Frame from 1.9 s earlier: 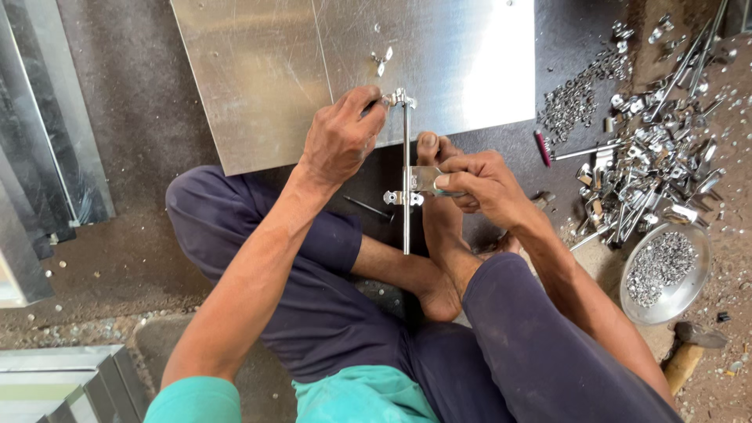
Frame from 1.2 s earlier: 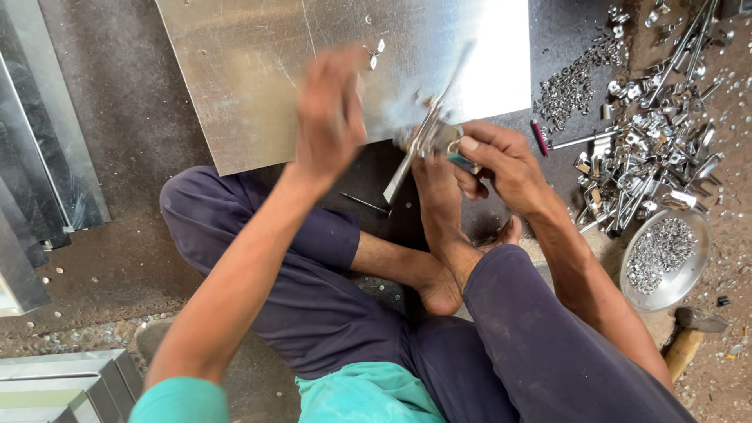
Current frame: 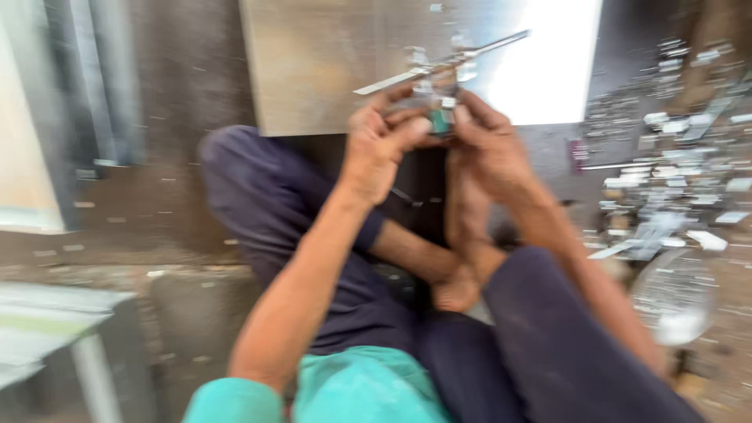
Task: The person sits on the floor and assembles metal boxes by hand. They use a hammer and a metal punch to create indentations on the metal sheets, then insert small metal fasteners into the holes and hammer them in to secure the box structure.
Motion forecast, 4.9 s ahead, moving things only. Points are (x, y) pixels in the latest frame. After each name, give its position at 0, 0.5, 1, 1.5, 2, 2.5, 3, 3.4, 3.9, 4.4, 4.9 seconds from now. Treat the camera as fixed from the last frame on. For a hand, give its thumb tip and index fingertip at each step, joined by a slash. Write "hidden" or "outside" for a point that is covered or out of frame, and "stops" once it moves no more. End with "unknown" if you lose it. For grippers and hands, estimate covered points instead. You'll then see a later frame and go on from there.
steel latch rod with hasp: (439, 67) (422, 86) (426, 94) (425, 89) (425, 88) (398, 100) (427, 97) (423, 87) stops
small steel saddle bracket: (418, 71) (417, 115) (424, 112) (422, 110) (424, 106) (400, 116) (419, 109) stops
small steel saddle bracket: (461, 54) (421, 74) (425, 76) (425, 74) (423, 68) (401, 37) (430, 41) (427, 33) stops
small steel latch staple plate: (450, 101) (454, 100) (457, 103) (460, 98) (463, 88) (458, 91) stops
pink marker pen: (577, 154) (577, 154) (577, 154) (577, 154) (577, 154) (577, 154) (604, 149) (451, 97) (438, 102) (427, 102) (422, 101)
left hand: (421, 119)/(413, 87) (406, 123)/(409, 102) (414, 122)/(413, 106) (409, 122)/(411, 107) (426, 77)/(404, 51) (410, 42)/(375, 31) (425, 101)/(431, 17) (420, 92)/(423, 14) (427, 88)/(420, 21) (427, 90)/(423, 23) (431, 87)/(428, 19)
right hand: (459, 111)/(451, 91) (453, 118)/(452, 88) (459, 117)/(450, 94) (457, 116)/(449, 89) (465, 105)/(453, 82) (480, 112)/(487, 94) (590, 163)/(615, 140) (449, 112)/(450, 97) (439, 114)/(440, 100) (428, 116)/(425, 104) (424, 118)/(422, 105)

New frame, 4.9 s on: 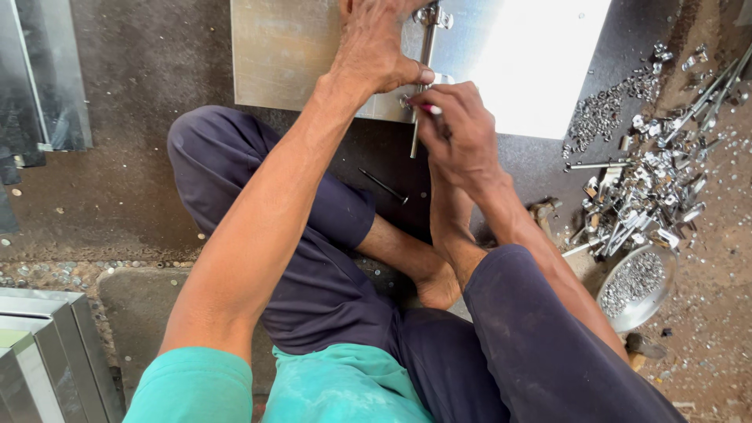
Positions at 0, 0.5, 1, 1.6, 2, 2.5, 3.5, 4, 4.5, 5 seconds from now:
shiny sheet-metal box lid: (414, 56) (414, 56) (414, 56) (414, 56) (414, 56) (414, 56) (414, 56) (414, 56) (414, 56) (437, 92)
steel latch rod with hasp: (423, 80) (428, 85) (428, 86) (421, 79) (428, 92) (444, 86) (445, 78) (449, 80) (175, 14) (240, 108)
small steel saddle bracket: (434, 18) (434, 18) (434, 18) (434, 18) (434, 18) (434, 18) (434, 18) (444, 22) (358, 25) (225, 30)
small steel latch staple plate: (466, 97) (466, 97) (466, 97) (466, 97) (466, 97) (466, 97) (466, 97) (466, 97) (495, 104) (527, 152)
pink marker pen: (428, 108) (474, 14) (453, 19) (498, 89) (500, 115) (520, 121) (494, 95) (517, 160) (520, 181) (523, 209)
left hand: (430, 78)/(432, 1) (428, 81)/outside (415, 66)/outside (419, 73)/(417, 7) (426, 81)/(395, 38) (433, 105)/(434, 84) (449, 106)/(458, 88) (446, 86)/(427, 14) outside (326, 118)/(356, 128)
right hand: (424, 117)/(422, 104) (465, 19)/(468, 6) (444, 29)/(443, 12) (501, 90)/(491, 91) (500, 102)/(480, 108) (508, 118)/(511, 107) (478, 100)/(481, 87) (512, 168)/(522, 154) (487, 113)/(496, 105) (553, 171)/(544, 161)

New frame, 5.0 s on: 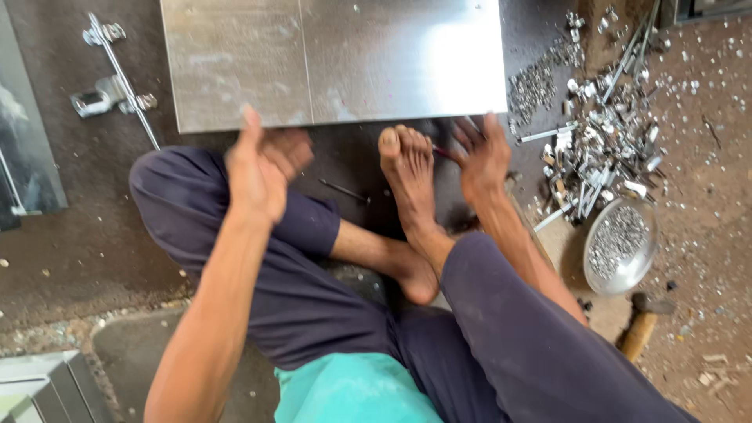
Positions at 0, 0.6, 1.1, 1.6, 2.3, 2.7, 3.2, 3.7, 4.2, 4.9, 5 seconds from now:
shiny sheet-metal box lid: (335, 56) (365, 79) (374, 75) (382, 73) stops
small steel latch staple plate: (428, 95) (466, 128) stops
dark flat-headed metal punch: (344, 190) (344, 190) (344, 190) (304, 145) (364, 91) (363, 90) (367, 86) (365, 83) (373, 81) (392, 86) (391, 85)
hammer with slim wooden handle: (519, 206) hidden hidden (501, 194) (455, 155) (462, 120) (488, 134) (528, 149) (457, 138) (497, 134) (539, 143)
left hand: (246, 108)/(284, 116) (273, 112)/(294, 115) (305, 125)/(320, 127) (307, 157)/(309, 144) (367, 100)/(375, 85) (366, 97)/(372, 82) (373, 97)/(375, 80) (374, 94)/(374, 80) (369, 91)/(373, 68) (409, 97)/(409, 83) (403, 97)/(404, 83)
right hand: (486, 122)/(478, 116) (506, 104)/(501, 115) (504, 112)/(504, 122) (354, 140)/(344, 115) (488, 210)/(485, 186) (502, 195)/(490, 173) (508, 200)/(498, 175) (526, 212)/(516, 195) (484, 188)/(479, 164) (517, 202)/(508, 189) (529, 204)/(523, 188)

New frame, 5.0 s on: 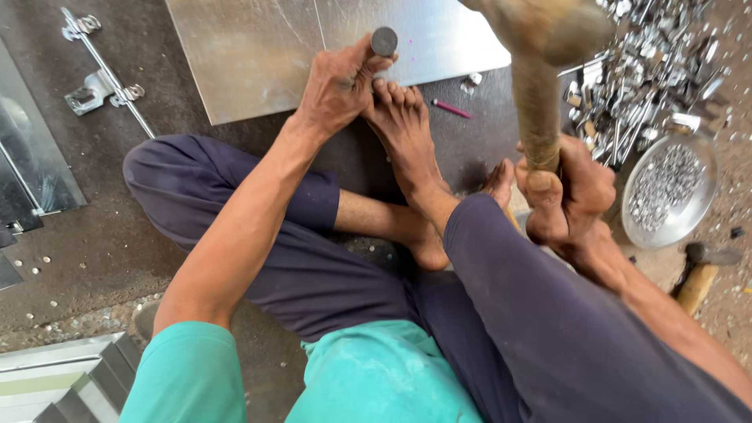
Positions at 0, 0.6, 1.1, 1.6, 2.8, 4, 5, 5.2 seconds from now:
dark flat-headed metal punch: (382, 51) (338, 29) (353, 39) (413, 36) (411, 39) (190, 51) outside outside
hammer with slim wooden handle: (536, 88) (482, 110) (475, 84) (531, 66) (551, 85) (553, 21) (407, 62) (421, 42)
left hand: (386, 60)/(386, 45) (343, 38)/(350, 27) (358, 44)/(362, 36) (422, 49)/(420, 32) (420, 52)/(422, 34) (179, 53)/(183, 54) outside outside
right hand: (530, 161)/(526, 144) (510, 177)/(508, 152) (499, 156)/(496, 143) (548, 163)/(537, 152) (563, 179)/(551, 162) (545, 80)/(545, 85) (426, 116)/(433, 108) (441, 105)/(445, 109)

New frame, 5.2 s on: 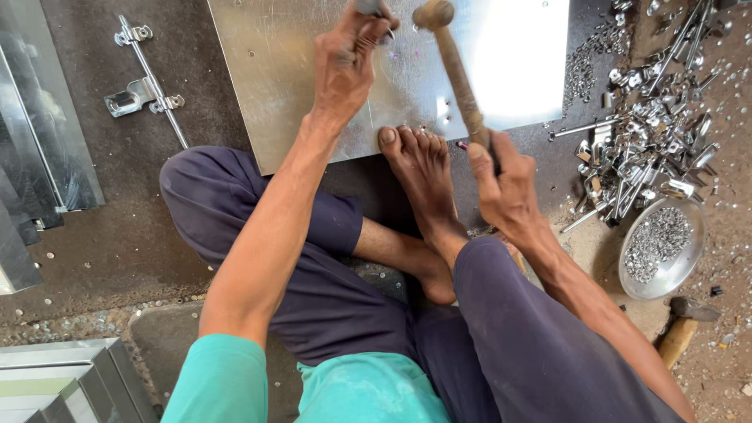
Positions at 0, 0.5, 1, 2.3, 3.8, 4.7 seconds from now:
shiny sheet-metal box lid: (395, 71) (395, 71) (395, 71) (411, 67) (367, 61) (367, 61)
small steel saddle bracket: (167, 103) (167, 103) (167, 103) (167, 103) (171, 146) (416, 159)
dark flat-headed metal punch: (377, 16) (393, 26) (404, 14) hidden (399, 217) (399, 217)
hammer with slim wooden handle: (458, 80) (485, 89) (528, 79) (527, 204) (534, 217) (534, 217)
left hand: (384, 22)/(391, 12) (400, 35)/(397, 23) (406, 17)/(409, 17) (342, 157)/(365, 151) (162, 140)/(113, 113) (422, 169)/(421, 155)
right hand: (476, 145)/(476, 147) (499, 139)/(500, 138) (517, 146)/(518, 148) (545, 200)/(562, 185) (572, 87)/(578, 81) (579, 96)/(579, 97)

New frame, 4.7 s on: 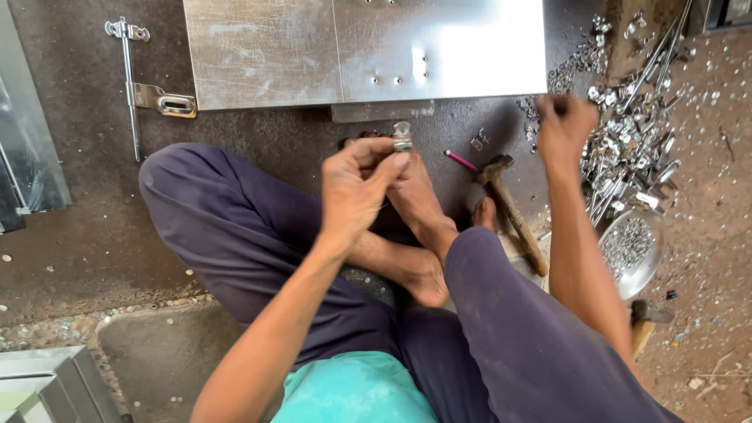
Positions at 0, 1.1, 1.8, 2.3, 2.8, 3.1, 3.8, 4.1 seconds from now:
shiny sheet-metal box lid: (367, 47) (367, 47) (367, 47) (367, 47) (356, 19) (327, 20) (364, 36) (347, 21)
small steel saddle bracket: (402, 141) (397, 141) (389, 73) (370, 77) (368, 80) (409, 101) hidden hidden
left hand: (402, 159)/(401, 146) (393, 157)/(395, 138) (375, 65)/(373, 57) (358, 69)/(354, 58) (322, 105)/(335, 120) (236, 91)/(254, 59) (321, 118)/(331, 106) (386, 69)/(393, 98)
right hand: (541, 103)/(541, 104) (412, 139)/(409, 127) (410, 67)/(410, 61) (400, 99)/(380, 60) (377, 115)/(375, 71) (367, 126)/(384, 88) (421, 98)/(413, 96) (449, 90)/(412, 79)

